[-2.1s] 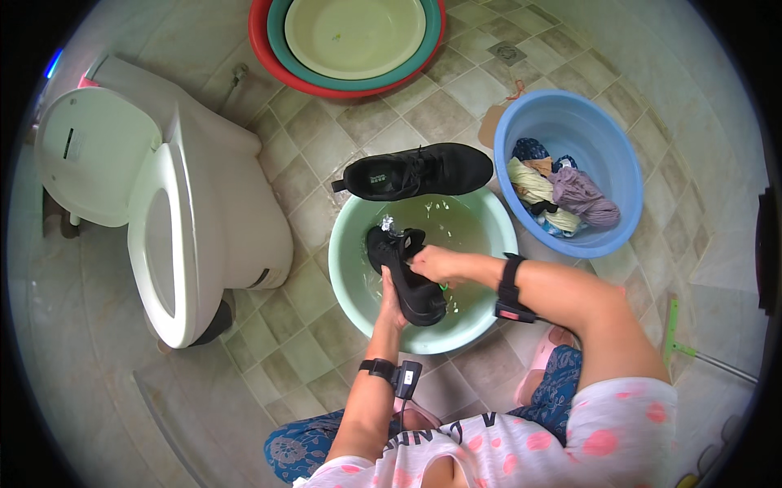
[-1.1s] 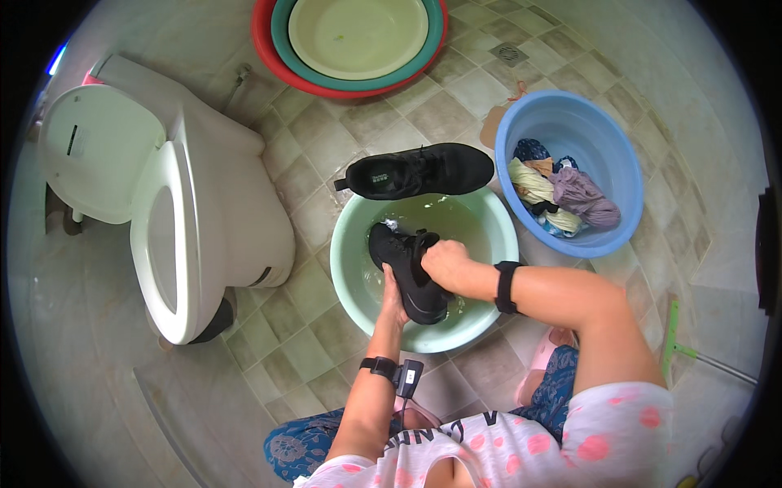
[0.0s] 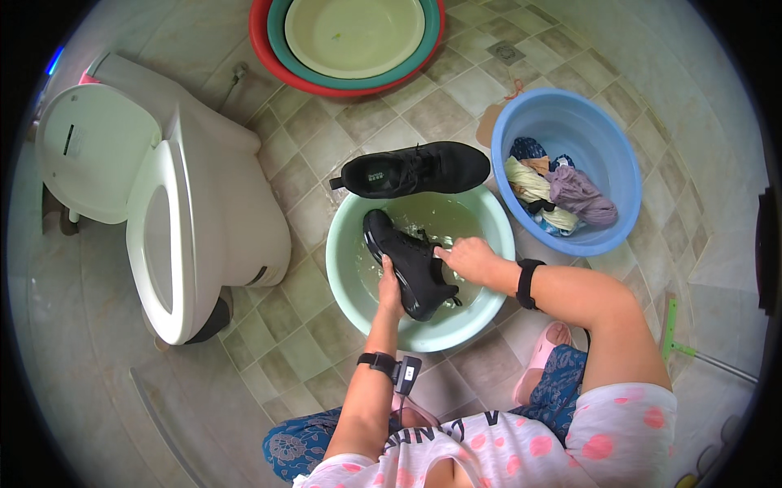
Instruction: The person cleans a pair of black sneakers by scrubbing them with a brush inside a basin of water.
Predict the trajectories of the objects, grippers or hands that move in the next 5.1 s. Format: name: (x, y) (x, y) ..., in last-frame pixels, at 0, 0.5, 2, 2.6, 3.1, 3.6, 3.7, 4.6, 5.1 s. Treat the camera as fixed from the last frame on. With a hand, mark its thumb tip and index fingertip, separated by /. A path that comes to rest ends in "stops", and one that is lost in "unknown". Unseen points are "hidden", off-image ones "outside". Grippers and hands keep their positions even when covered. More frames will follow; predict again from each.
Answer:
black sneaker: (408, 265) (407, 263) (415, 269) (414, 274) (418, 277) (416, 274) (418, 275) (414, 260) (402, 252)
white scrub brush: (437, 251) (438, 258) (425, 243) (446, 245) (430, 242) (427, 236) (424, 235) (439, 230) (440, 232)
left hand: (385, 255)/(408, 260) (387, 255)/(401, 262) (391, 255)/(393, 246) (397, 271)/(378, 243) (406, 269)/(399, 262) (397, 275)/(399, 263) (401, 277)/(403, 264) (420, 268)/(422, 265) (403, 272)/(378, 240)
right hand: (454, 258)/(442, 247) (454, 266)/(443, 259) (440, 259)/(422, 249) (453, 264)/(447, 258) (435, 263)/(432, 248) (423, 255)/(429, 247) (414, 251)/(425, 245) (442, 247)/(448, 233) (453, 255)/(447, 228)

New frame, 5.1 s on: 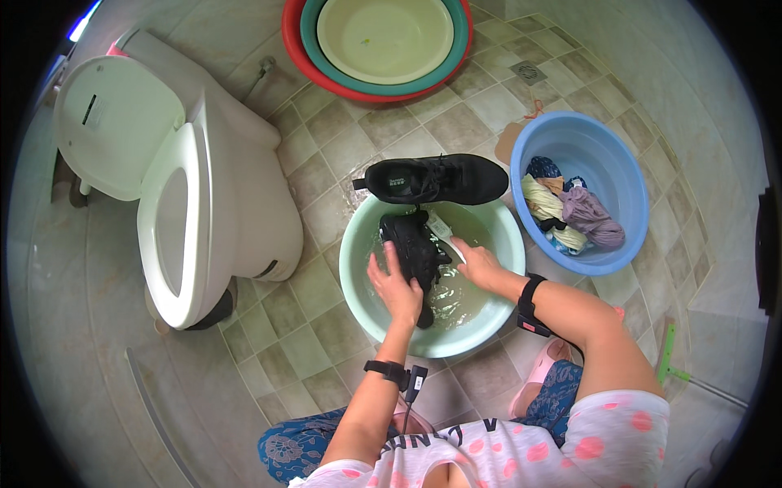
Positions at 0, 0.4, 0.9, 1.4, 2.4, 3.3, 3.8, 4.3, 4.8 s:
white scrub brush: (451, 243) (455, 280) (451, 288) (440, 266) (443, 266) (436, 255) stops
left hand: (412, 279)/(390, 245) (424, 268)/(411, 249) (424, 272)/(424, 251) (419, 282)/(417, 255) stops
right hand: (462, 267)/(458, 239) (465, 307)/(458, 276) (463, 315)/(454, 289) (467, 283)/(446, 264) (468, 280)/(449, 262) (462, 274)/(446, 256) stops

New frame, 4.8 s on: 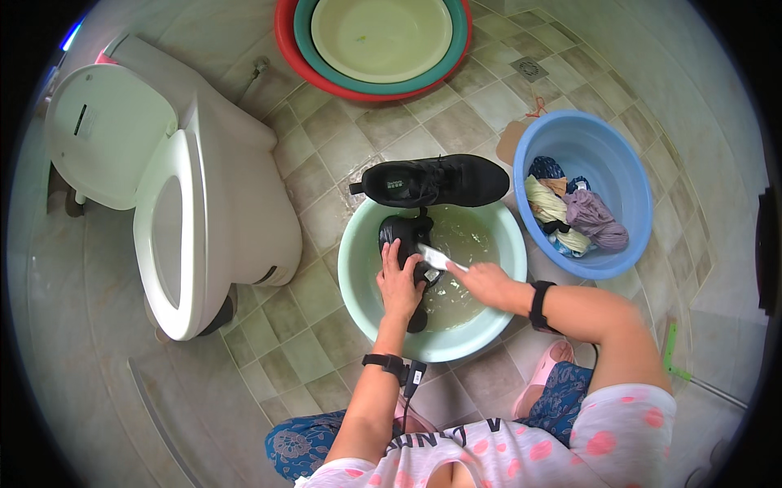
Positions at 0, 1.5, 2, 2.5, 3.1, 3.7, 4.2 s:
black sneaker: (407, 253) (404, 252) (408, 260) (402, 267) (423, 278) stops
white scrub brush: (445, 262) (434, 265) (432, 274) (431, 272) (428, 271) (423, 252) (426, 250)
left hand: (422, 285)/(420, 260) (421, 284)/(416, 259) (419, 285)/(410, 259) (400, 273)/(375, 256) (402, 277)/(409, 281) (408, 273)/(412, 274) (408, 272)/(409, 272)
right hand: (472, 277)/(452, 259) (456, 283)/(437, 262) (444, 287)/(431, 267) (439, 286)/(429, 264) (433, 285)/(431, 274) (437, 279)/(437, 261) (439, 274)/(435, 258)

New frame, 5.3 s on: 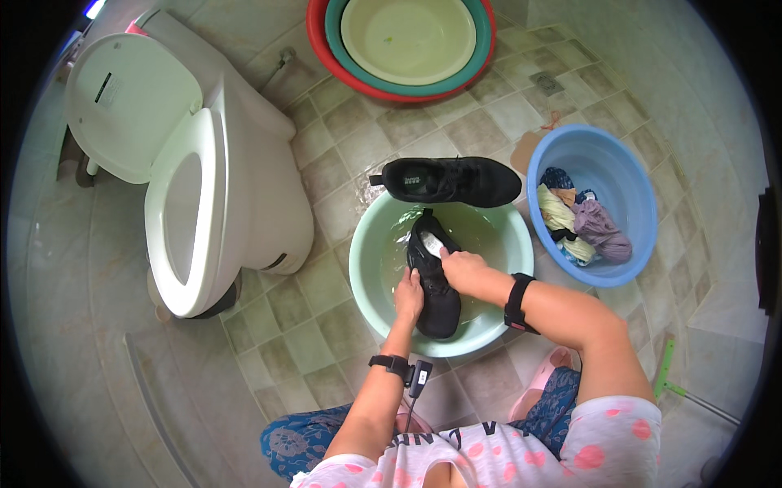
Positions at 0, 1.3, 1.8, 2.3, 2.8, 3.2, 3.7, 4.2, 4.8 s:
black sneaker: (434, 278) (434, 277) (417, 268) (426, 244) (407, 242) (393, 241) (381, 241) (375, 241) (401, 245)
white scrub brush: (440, 250) (455, 252) (458, 260) (459, 270) (445, 266) (449, 267) (449, 264) (443, 264) (475, 254)
left hand: (416, 269)/(410, 267) (415, 266)/(404, 263) (389, 250)/(401, 254) (416, 252)/(395, 226) (400, 244)/(386, 221) (384, 241)/(370, 225) (367, 241)/(359, 233) (361, 244)/(352, 239) (389, 242)/(373, 229)
right hand: (451, 265)/(447, 251) (465, 265)/(452, 251) (456, 266)/(464, 265) (451, 278)/(447, 272) (457, 279)/(447, 264) (470, 282)/(456, 267) (471, 278)/(458, 266) (454, 285)/(448, 266) (492, 274)/(487, 252)

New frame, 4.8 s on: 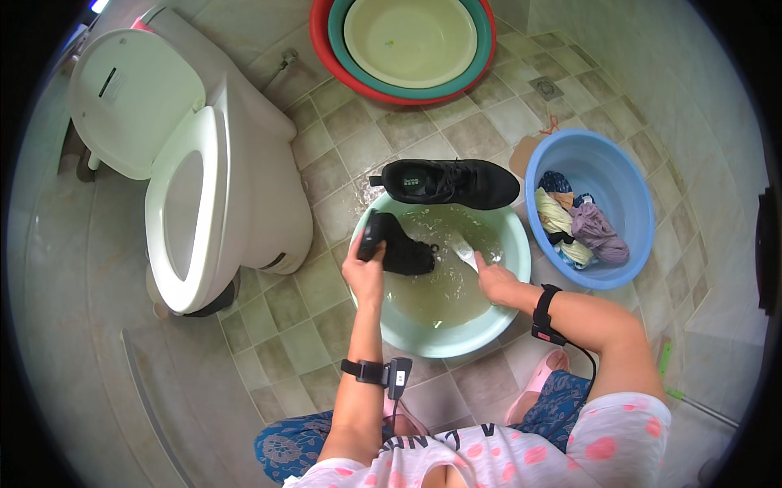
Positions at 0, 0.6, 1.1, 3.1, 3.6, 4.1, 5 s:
black sneaker: (395, 246) (448, 267) (436, 258) hidden (405, 238) (396, 250) (327, 230)
white scrub brush: (469, 256) (492, 266) (484, 260) (471, 267) (471, 267) (473, 256) (365, 259)
left hand: (383, 244)/(367, 230) (438, 295)/(423, 257) (437, 288)/(405, 261) unknown
right hand: (486, 277)/(480, 255) (489, 268)/(488, 255) (489, 274)/(488, 262) (492, 278)/(489, 279) (490, 280)/(489, 282) (493, 276)/(495, 271) (349, 255)/(359, 264)

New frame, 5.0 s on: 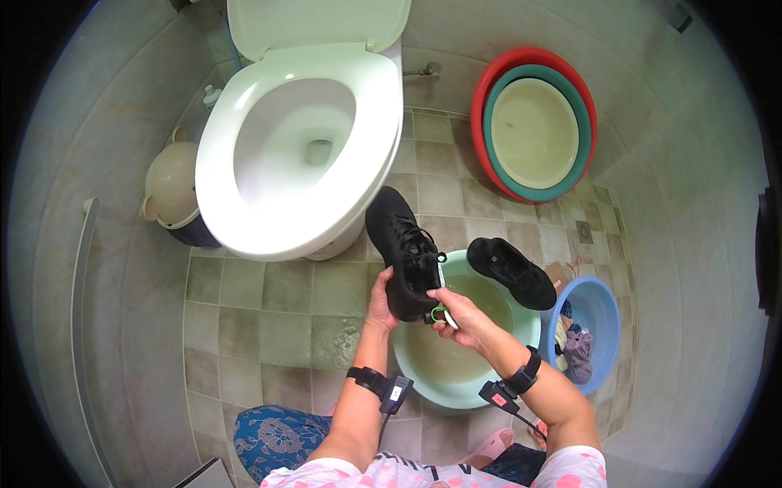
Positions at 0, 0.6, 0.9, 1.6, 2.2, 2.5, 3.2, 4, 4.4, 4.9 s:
black sneaker: (404, 251) (394, 240) (386, 249) (370, 251) stops
black sneaker: (511, 272) (511, 272) (511, 272) (511, 272) (487, 285) (458, 308) (460, 310) (447, 329) (448, 333) (452, 338)
white scrub brush: (442, 299) (396, 272) (398, 283) (517, 298) (529, 315) (517, 318) (476, 347) (467, 318) (458, 328) (459, 336)
left hand: (391, 266)/(413, 260) (374, 262)/(370, 260) (366, 275)/(366, 273) (487, 272)/(490, 256) (483, 283)/(478, 284) (455, 310)/(447, 307) (438, 302)/(452, 303) (442, 327)/(453, 325) (436, 329)/(450, 324) (436, 330)/(452, 326)
right hand: (433, 289)/(431, 299) (392, 254)/(389, 264) (392, 273)/(388, 281) (491, 325)/(504, 307) (499, 343)/(513, 327) (491, 345)/(504, 331) (461, 360)/(463, 358) (469, 339)/(468, 323) (463, 349)/(460, 332) (463, 359)/(461, 342)

